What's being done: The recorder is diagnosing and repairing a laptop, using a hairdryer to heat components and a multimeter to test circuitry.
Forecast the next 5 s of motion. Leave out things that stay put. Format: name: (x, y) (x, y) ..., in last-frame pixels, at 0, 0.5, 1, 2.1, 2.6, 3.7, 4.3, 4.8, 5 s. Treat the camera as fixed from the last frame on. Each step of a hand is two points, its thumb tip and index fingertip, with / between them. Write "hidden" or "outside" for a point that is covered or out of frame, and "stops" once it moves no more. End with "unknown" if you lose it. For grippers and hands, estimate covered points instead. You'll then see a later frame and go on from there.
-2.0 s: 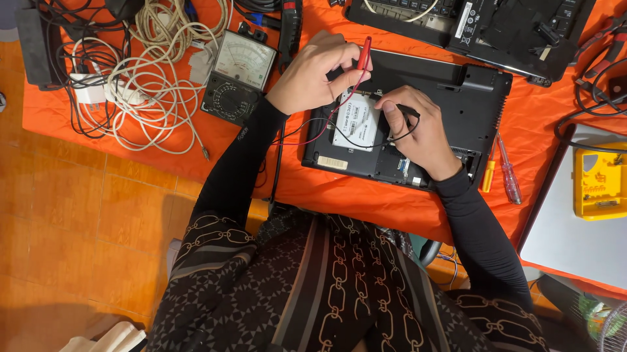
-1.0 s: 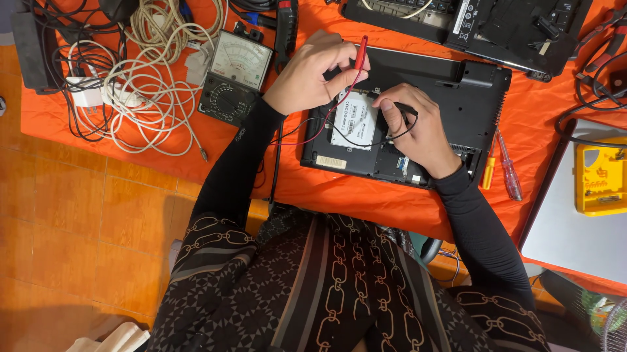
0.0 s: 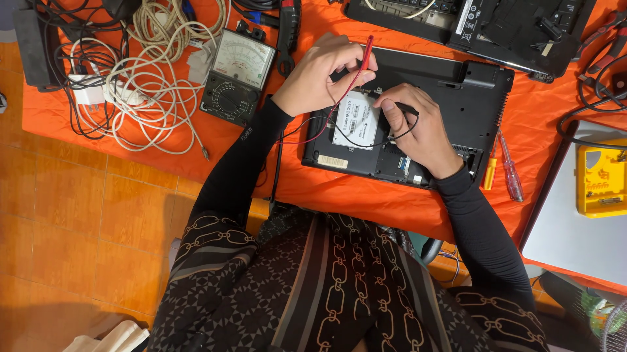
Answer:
red multimeter probe: (367, 55) (367, 56) (367, 57) (368, 57) (367, 56) (370, 51) (404, 122) (231, 56) (96, 35)
black multimeter probe: (405, 108) (405, 108) (404, 108) (405, 108) (405, 108) (416, 110) (419, 117) (279, 66) (155, 6)
left hand: (370, 78)/(370, 68) (372, 79)/(367, 70) (369, 79)/(367, 71) (372, 81)/(368, 71) (372, 80)/(367, 71) (370, 73)/(368, 66) (394, 116)/(420, 106) (276, 52)/(262, 36) (139, 11)/outside
right hand: (381, 104)/(380, 105) (381, 104)/(379, 106) (381, 104)/(379, 106) (382, 103)/(382, 106) (382, 103)/(382, 106) (395, 102)/(392, 105) (392, 104)/(398, 94) (402, 86)/(409, 62) (379, 98)/(397, 59)

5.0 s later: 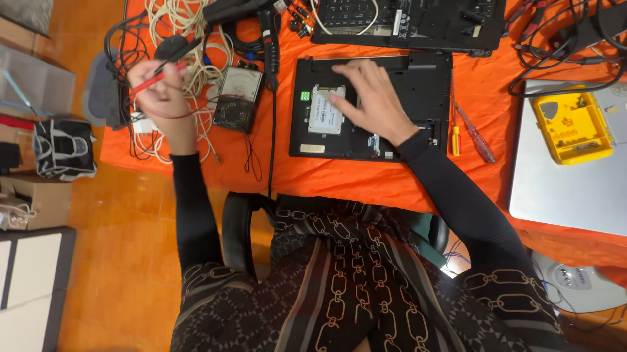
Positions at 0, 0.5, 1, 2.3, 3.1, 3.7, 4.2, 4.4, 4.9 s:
red multimeter probe: (147, 84) hidden hidden hidden (169, 97) stops
black multimeter probe: (176, 55) (180, 83) stops
laptop drive with white label: (326, 110) (326, 110) (326, 110) (326, 110) (348, 105) (349, 80) (347, 79) (345, 79) (353, 71)
left hand: (172, 67)/(158, 62) (167, 118)/(141, 69) (165, 101)/(107, 124) unknown
right hand: (334, 96)/(339, 66) (334, 100)/(336, 70) (333, 103)/(334, 77) (341, 105)/(342, 80) (348, 139)/(349, 86) (354, 117)/(377, 59) (356, 110)/(361, 86) (358, 108)/(363, 84) (367, 101)/(373, 82)

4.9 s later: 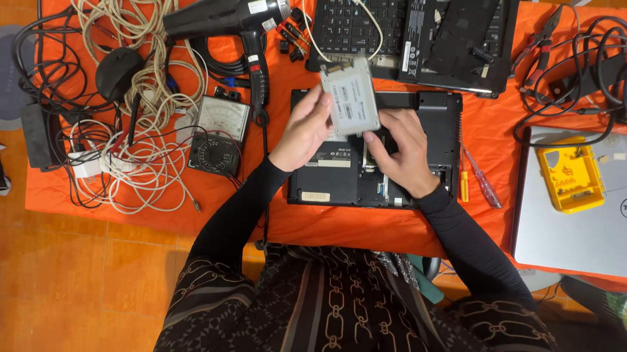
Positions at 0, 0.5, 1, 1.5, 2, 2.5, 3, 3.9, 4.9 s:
laptop drive with white label: (351, 97) (347, 97) (347, 108) (361, 133) (363, 143) (349, 129) (356, 110) (361, 136) (364, 141)
left hand: (326, 97)/(345, 83) (347, 112)/(340, 72) (349, 123)/(323, 61) (357, 145)/(361, 95) (359, 155)/(364, 105) (349, 135)/(341, 92) (321, 95)/(346, 84) (354, 128)/(363, 91) (363, 147)/(369, 93)
right hand: (366, 133)/(375, 114) (361, 135)/(371, 120) (356, 146)/(365, 125) (344, 169)/(373, 100) (345, 177)/(374, 106) (348, 167)/(370, 108) (373, 130)/(377, 118) (345, 172)/(373, 96) (346, 175)/(374, 100)

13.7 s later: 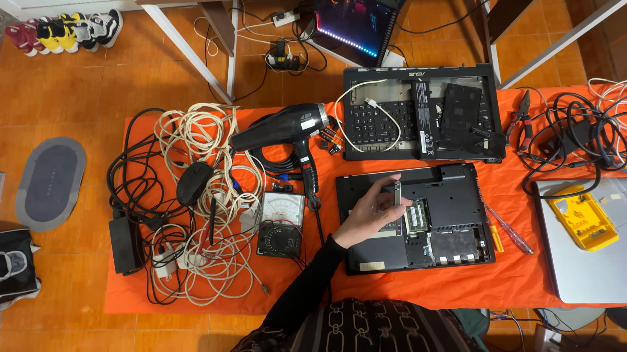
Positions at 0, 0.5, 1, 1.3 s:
laptop drive with white label: (398, 194) (399, 195) (405, 200) (422, 202)
left hand: (401, 209)/(398, 177) (403, 211)/(397, 176) (410, 210)/(406, 177) (426, 210)/(419, 180)

